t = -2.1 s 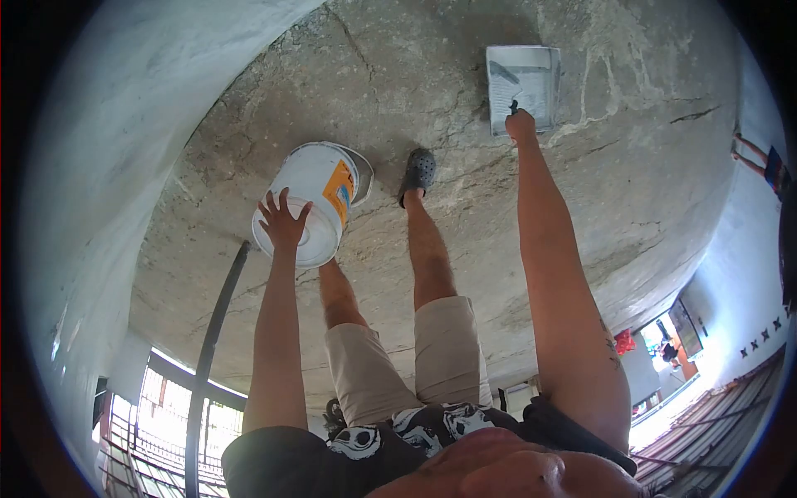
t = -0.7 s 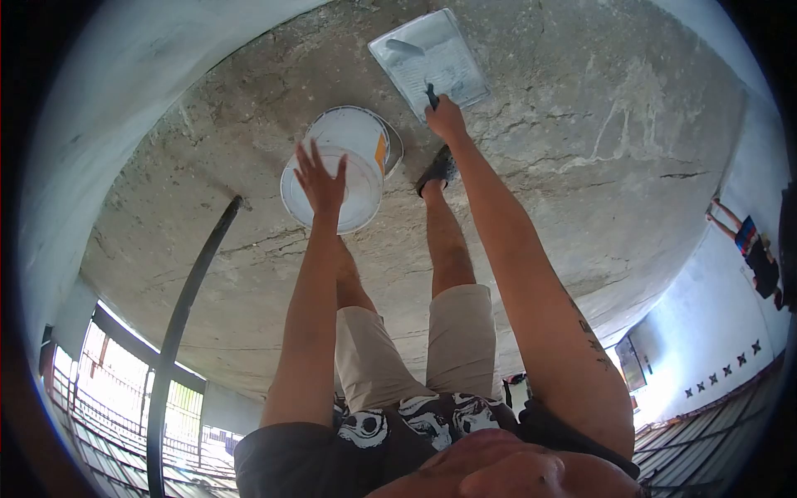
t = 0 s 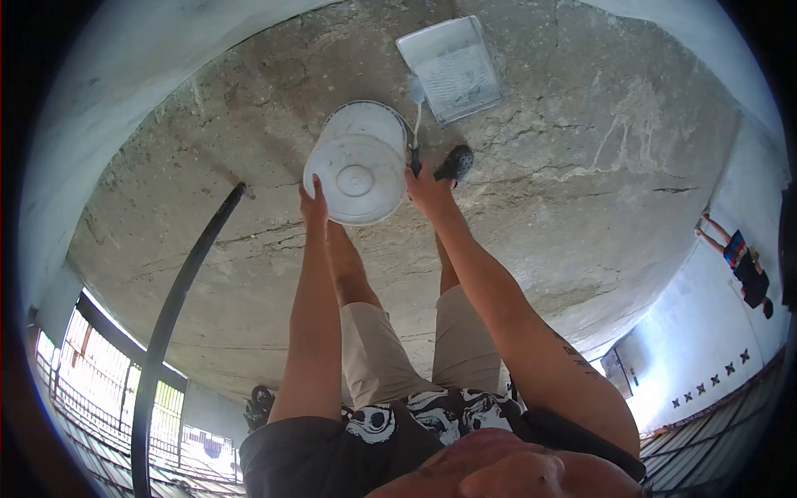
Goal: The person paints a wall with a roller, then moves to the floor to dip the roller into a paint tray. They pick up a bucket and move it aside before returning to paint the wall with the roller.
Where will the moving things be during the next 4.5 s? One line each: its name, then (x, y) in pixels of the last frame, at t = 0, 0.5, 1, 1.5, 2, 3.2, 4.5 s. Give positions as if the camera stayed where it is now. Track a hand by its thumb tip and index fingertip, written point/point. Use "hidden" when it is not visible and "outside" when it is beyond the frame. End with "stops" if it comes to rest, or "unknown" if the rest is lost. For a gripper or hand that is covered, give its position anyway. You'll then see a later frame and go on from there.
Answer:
small paint roller: (417, 124) (411, 140) (407, 139) (456, 87) (448, 58) (486, 93) hidden
white plastic bucket with orange label: (357, 164) (352, 174) (335, 180) stops
left hand: (314, 176)/(303, 183) (308, 186)/(298, 189) (288, 195)/(277, 192) (326, 264)/(323, 262) (354, 259)/(347, 257) (354, 282)/(349, 279) (211, 422)/(205, 405)
right hand: (405, 169)/(420, 166) (398, 183)/(405, 179) (401, 178)/(409, 171) (467, 111)/(472, 107) (462, 78)/(462, 76) (486, 126)/(496, 124) unknown

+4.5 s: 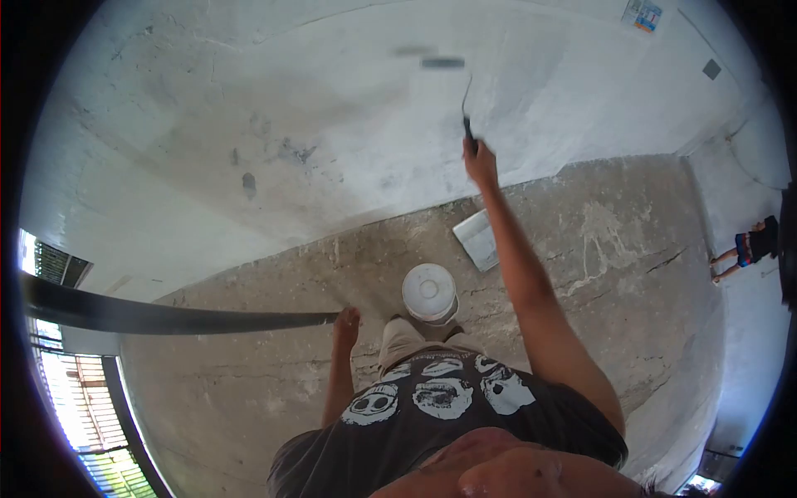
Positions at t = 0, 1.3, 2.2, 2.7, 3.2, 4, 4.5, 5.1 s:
small paint roller: (464, 100) (458, 90) (479, 61) (463, 98) (454, 123) (448, 131) (441, 99) (441, 81)
left hand: (358, 312)/(354, 310) (343, 199)/(343, 198) (351, 198)/(354, 204) (340, 199)/(347, 191) (338, 214)/(344, 205) (325, 196)/(327, 188) (326, 192)/(326, 189) (332, 177)/(336, 171)
right hand: (464, 139)/(469, 149) (460, 122)/(469, 129) (476, 92)/(475, 106) (470, 125)/(475, 137) (459, 145)/(465, 159) (452, 153)/(460, 167) (442, 127)/(447, 134) (444, 114)/(450, 124)

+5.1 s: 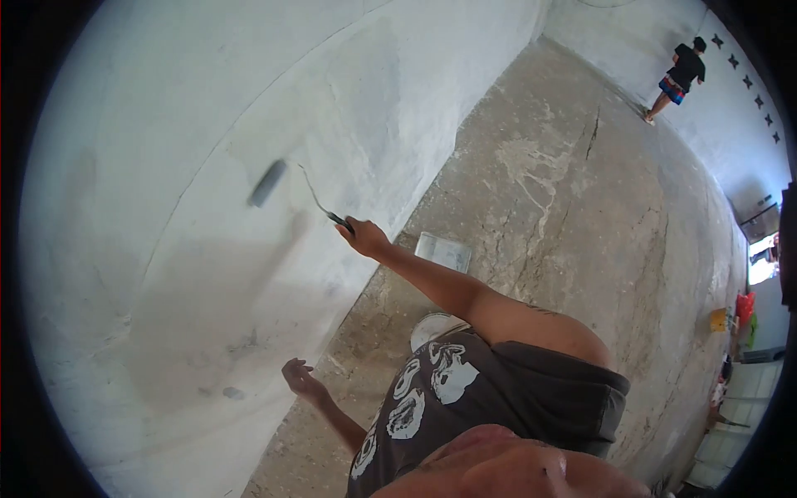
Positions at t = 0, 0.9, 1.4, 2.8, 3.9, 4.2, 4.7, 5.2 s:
small paint roller: (309, 193) (344, 229) (334, 218) (351, 152) (333, 132) (349, 161) (346, 165) (339, 186)
left hand: (300, 367)/(297, 360) (303, 379)/(301, 373) (306, 387)/(304, 380) (311, 396)/(308, 390) (308, 389)/(305, 383) (307, 383)/(305, 377) (308, 384)/(307, 378) (311, 396)/(311, 390)
right hand: (339, 226)/(350, 228) (365, 250)/(378, 253) (353, 245)/(365, 248) (356, 173)/(353, 196) (347, 169)/(358, 187) (364, 192)/(376, 202) (367, 193)/(382, 203) (346, 210)/(342, 231)

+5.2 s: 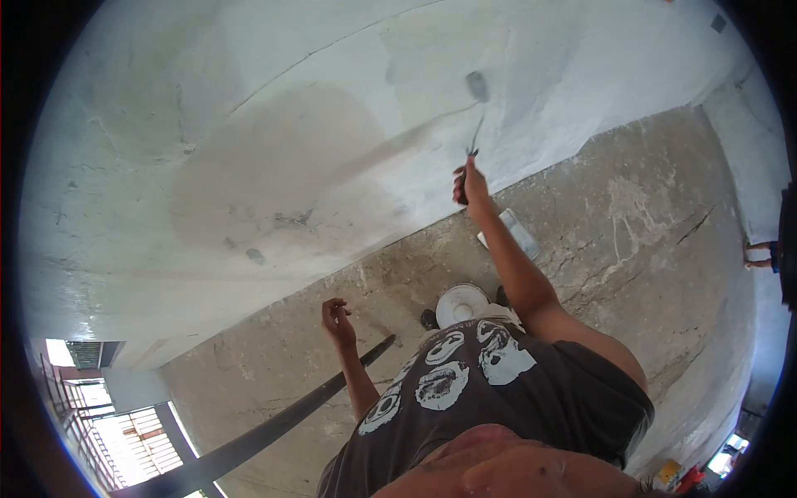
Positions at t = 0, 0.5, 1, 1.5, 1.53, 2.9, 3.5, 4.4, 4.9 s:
small paint roller: (477, 131) (464, 137) (454, 146) (462, 140) (452, 147) (490, 139) (491, 140) (441, 170) (410, 189)
left hand: (338, 307)/(341, 301) (343, 307)/(351, 308) (340, 311)/(345, 317) (341, 316)/(346, 323) (342, 315)/(347, 321) (337, 318)/(343, 325) (344, 320)/(352, 322) (352, 325)/(362, 325) (343, 345)/(352, 344)
right hand: (472, 157)/(457, 173) (460, 165)/(449, 185) (457, 176)/(448, 198) (460, 165)/(448, 185) (456, 169)/(445, 189) (486, 159)/(471, 173) (486, 153)/(471, 166) (442, 192)/(436, 215) (408, 214)/(406, 237)

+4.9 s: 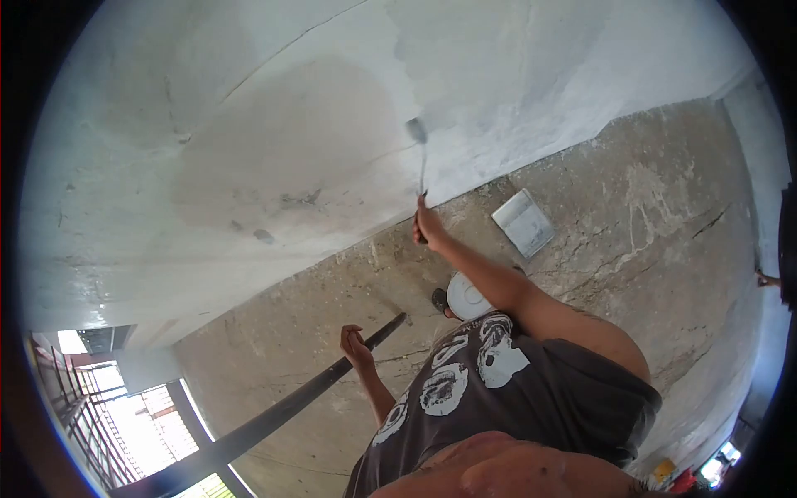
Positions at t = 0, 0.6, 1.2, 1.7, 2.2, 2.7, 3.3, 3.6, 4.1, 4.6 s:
small paint roller: (422, 171) (444, 152) (449, 138) (459, 47) (450, 111) (443, 113) (439, 125) (429, 87) (431, 139) (415, 88)
left hand: (351, 331)/(360, 330) (335, 346)/(343, 345) (333, 309)/(341, 308) (333, 298)/(342, 297) (333, 300)/(341, 299) (339, 296)/(347, 295) (339, 298)/(345, 301) (339, 294)/(344, 299) (339, 300)/(344, 305) (336, 300)/(341, 304)
right hand: (420, 197)/(417, 221) (436, 177)/(427, 198) (456, 181)/(463, 186) (468, 100)/(472, 92) (458, 153)/(464, 157) (449, 156)/(458, 162) (449, 164)/(460, 172) (440, 140)/(454, 150) (437, 179)/(448, 183) (419, 139)/(430, 143)

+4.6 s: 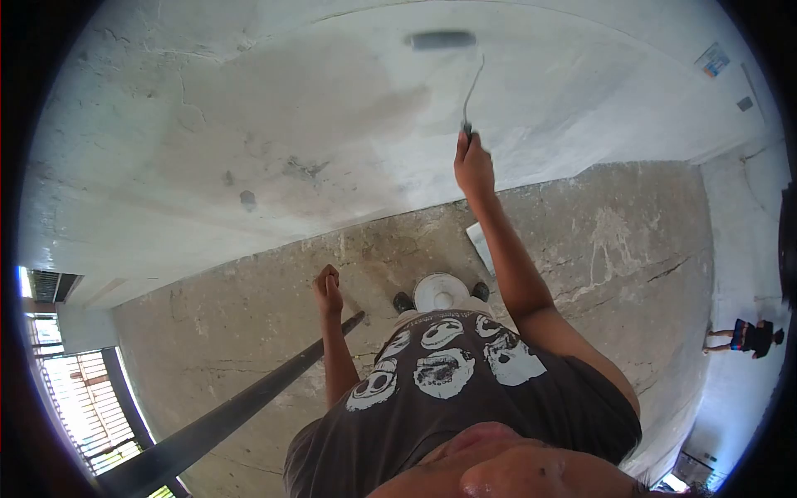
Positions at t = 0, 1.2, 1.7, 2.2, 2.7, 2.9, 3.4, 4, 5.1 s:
small paint roller: (470, 90) (468, 117) (496, 177) (632, 306) (456, 404) (472, 411) (543, 451) (544, 397) (629, 478)
left hand: (330, 276)/(334, 282) (323, 282)/(328, 289) (367, 233)/(369, 239) (441, 220)/(444, 226) (453, 259)/(456, 262) (467, 285)/(471, 286) (490, 318)/(490, 319) (517, 409)/(514, 410) (611, 483)/(610, 480)
right hand: (461, 134)/(466, 141) (459, 156)/(463, 162) (486, 219)/(486, 225) (578, 321)/(577, 330) (435, 399)/(428, 399) (459, 402)/(446, 397) (517, 419)/(510, 420) (499, 404)/(505, 408) (478, 492)/(474, 488)

